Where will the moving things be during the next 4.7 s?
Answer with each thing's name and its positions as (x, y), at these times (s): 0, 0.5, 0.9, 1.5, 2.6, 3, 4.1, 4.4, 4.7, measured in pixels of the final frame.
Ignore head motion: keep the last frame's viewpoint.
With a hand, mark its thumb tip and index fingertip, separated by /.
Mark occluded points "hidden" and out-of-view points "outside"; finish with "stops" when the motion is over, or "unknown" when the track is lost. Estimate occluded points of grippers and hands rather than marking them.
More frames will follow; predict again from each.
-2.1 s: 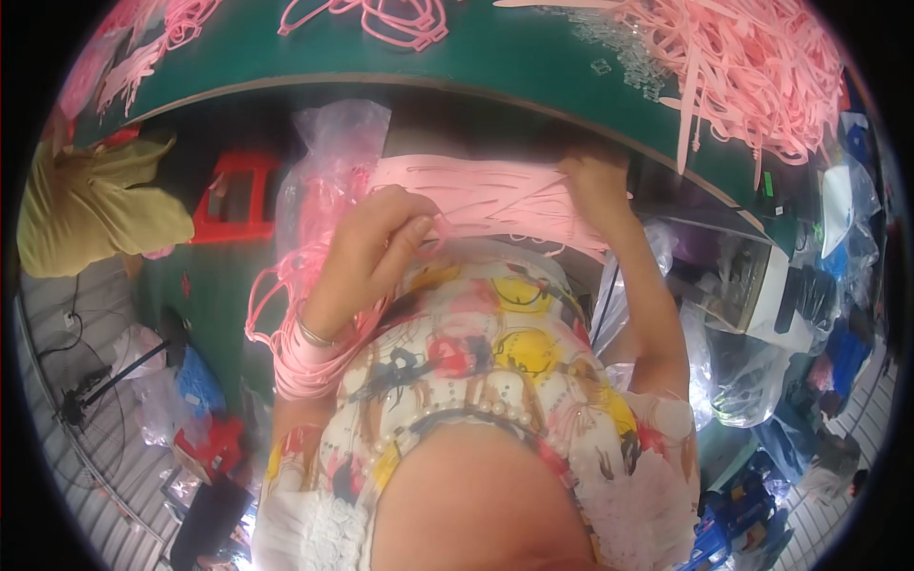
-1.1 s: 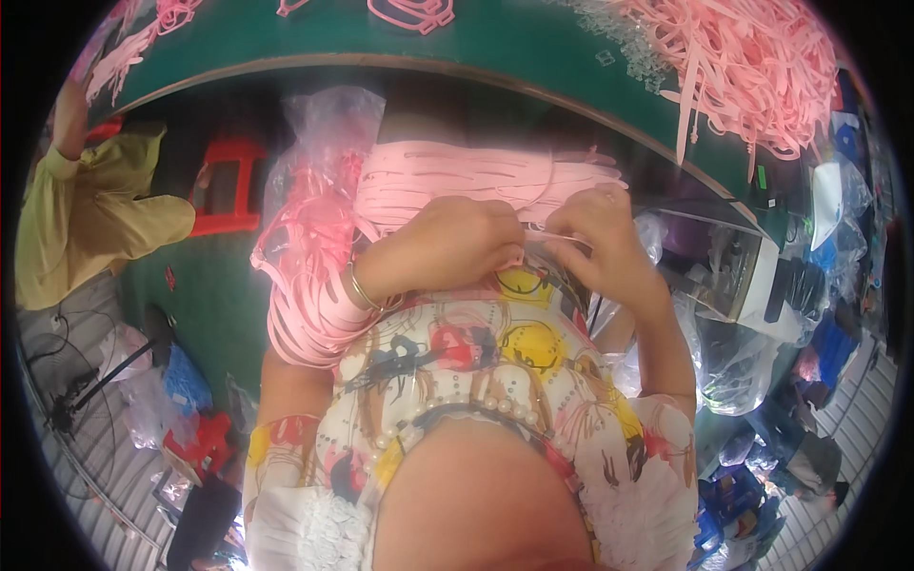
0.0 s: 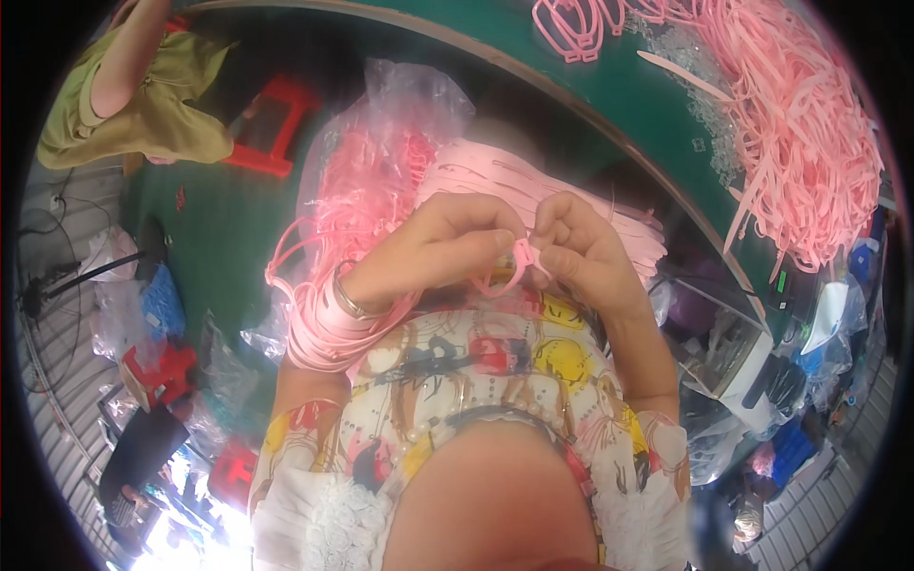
pink goggle frame: (503, 277) (510, 268) (515, 240) (464, 260) (611, 233) (612, 237) hidden hidden hidden
pink rubber strap: (526, 253) (531, 249) (554, 251) (561, 232) (615, 271) (625, 282) (583, 259) (562, 266) (572, 266)
small clear plastic buckle: hidden hidden hidden hidden hidden hidden (536, 238) (530, 256) (538, 247)
left hand: (503, 243)/(517, 254) (511, 239)/(517, 231) (505, 214)/(507, 211) (487, 228)/(481, 246) (526, 283)/(523, 285) (536, 287)/(532, 288) (523, 254)/(523, 263) (510, 249)/(510, 264) (527, 255)/(530, 254)
right hand: (544, 253)/(538, 225) (531, 242)/(530, 220) (545, 225)/(551, 217) (544, 217)/(542, 220) (663, 151)/(664, 142) (675, 164)/(693, 149) (555, 253)/(547, 237) (548, 263)/(538, 251) (552, 247)/(543, 229)

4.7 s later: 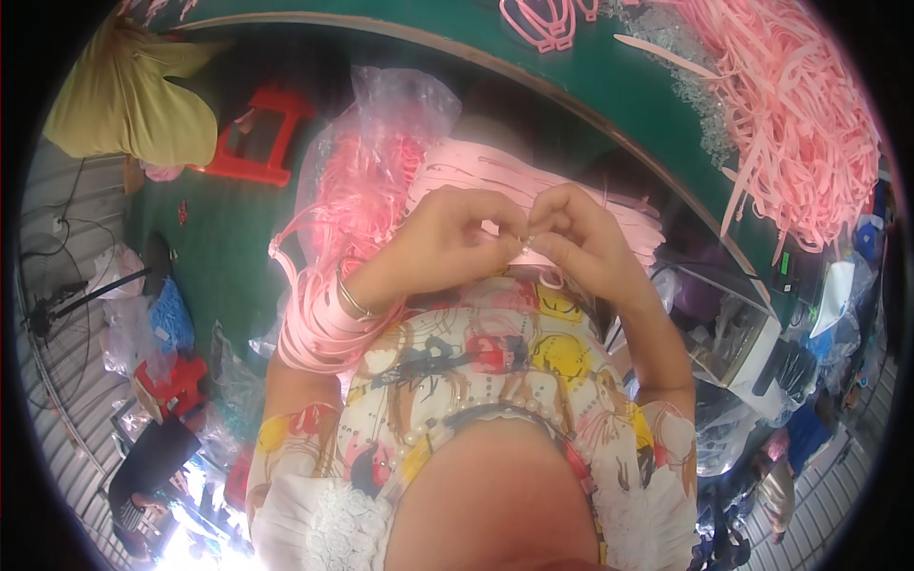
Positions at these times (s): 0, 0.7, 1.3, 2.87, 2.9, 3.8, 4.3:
pink goggle frame: hidden hidden (491, 245) hidden hidden hidden (471, 239)
pink rubber strap: (526, 254) (525, 234) (514, 212) (514, 240) (513, 240) (513, 217) (486, 205)
small clear plastic buckle: (523, 240) (526, 228) (514, 207) hidden hidden hidden hidden
left hand: (511, 249)/(515, 248) (516, 245)/(520, 218) (500, 211)/(511, 206) (494, 243)/(501, 236) (496, 245)/(501, 237) (492, 223)/(488, 233) (474, 194)/(486, 202)
right hand: (538, 240)/(528, 221) (539, 237)/(533, 248) (525, 208)/(530, 201) (519, 227)/(524, 248) (519, 227)/(524, 247) (517, 221)/(517, 235) (497, 213)/(496, 201)

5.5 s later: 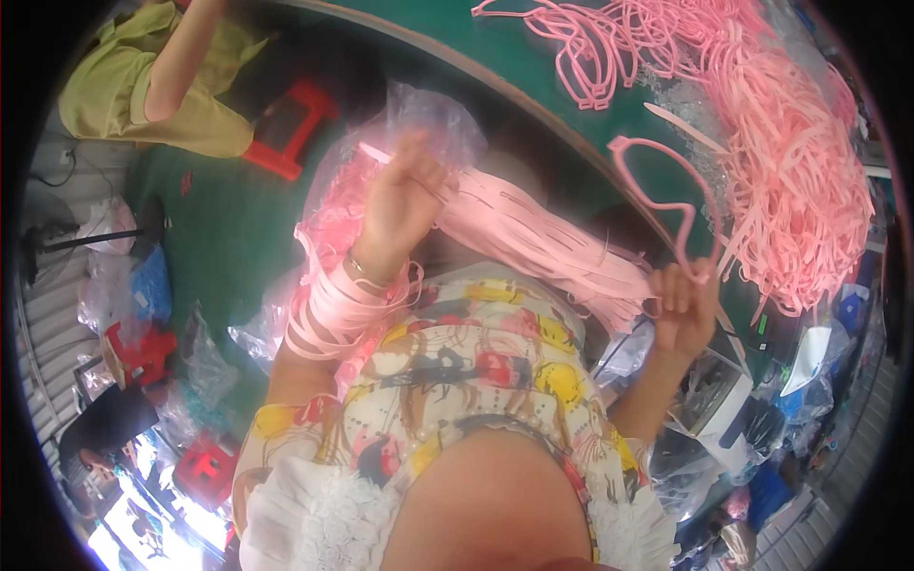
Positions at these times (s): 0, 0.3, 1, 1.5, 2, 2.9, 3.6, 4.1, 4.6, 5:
pink goggle frame: (665, 208) (549, 217) (586, 254) (574, 253) (572, 248) (596, 284) (618, 271) (624, 279) (625, 279) (615, 277)
pink rubber strap: (380, 156) (479, 161) (568, 223) (559, 220) (570, 233) (581, 288) (604, 314) (608, 318) (602, 317) (602, 309)
bunch of pink goggle frames: (343, 303) (352, 296) (371, 298) (365, 293) (367, 292) (361, 284) (405, 258) (479, 203) (496, 195) (469, 192)
left hand: (406, 152)/(431, 140) (496, 158)/(530, 177) (560, 232)/(579, 201) (554, 239)/(582, 211) (561, 215)/(564, 209) (559, 280)/(551, 285) (588, 299)/(587, 294) (678, 223)/(685, 213) (678, 207)/(685, 201) (641, 211)/(656, 198)
right hand: (705, 281)/(690, 273) (578, 281)/(577, 247) (564, 290)/(607, 216) (556, 285)/(592, 216) (564, 259)/(582, 214) (601, 301)/(602, 301) (619, 331)/(622, 333) (623, 337)/(625, 336) (620, 341)/(618, 333) (620, 332)/(622, 330)

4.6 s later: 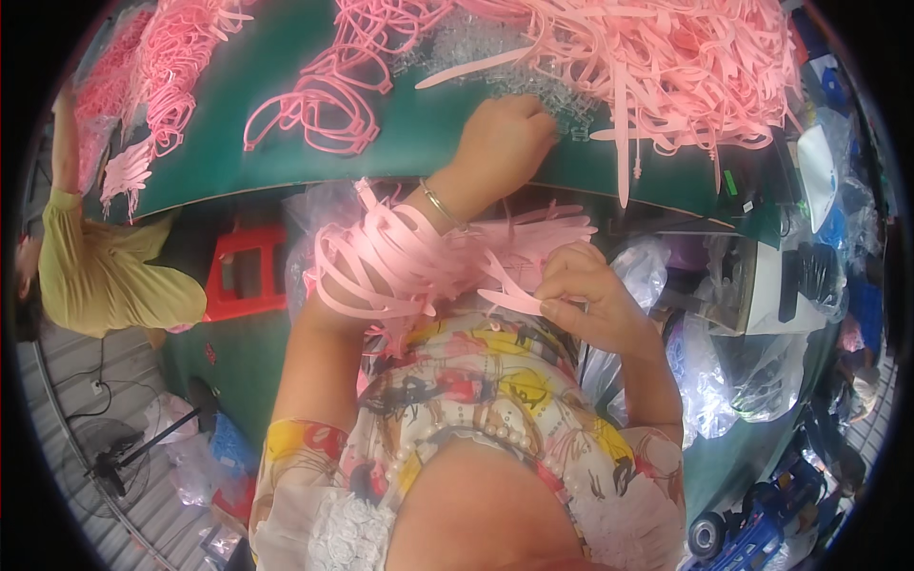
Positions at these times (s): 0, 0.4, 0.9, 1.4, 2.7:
pink goggle frame: (517, 254) (507, 258) (498, 266) (497, 263) (539, 236)
pink rubber strap: (516, 301) (513, 293) (507, 282) (499, 274) (512, 291)
small clear plastic buckle: hidden (525, 150) (513, 165) (508, 156) (526, 265)
bunch of pink goggle frames: (378, 257) (352, 272) (341, 279) (332, 283) (331, 325)
left hand: (547, 141)/(548, 131) (509, 175)/(511, 154) (495, 183)/(495, 170) (499, 160)/(503, 150) (516, 272)/(525, 256)
right hand: (547, 312)/(543, 305) (546, 302)/(545, 300) (539, 291)/(541, 292) (532, 281)/(537, 282) (540, 290)/(543, 285)

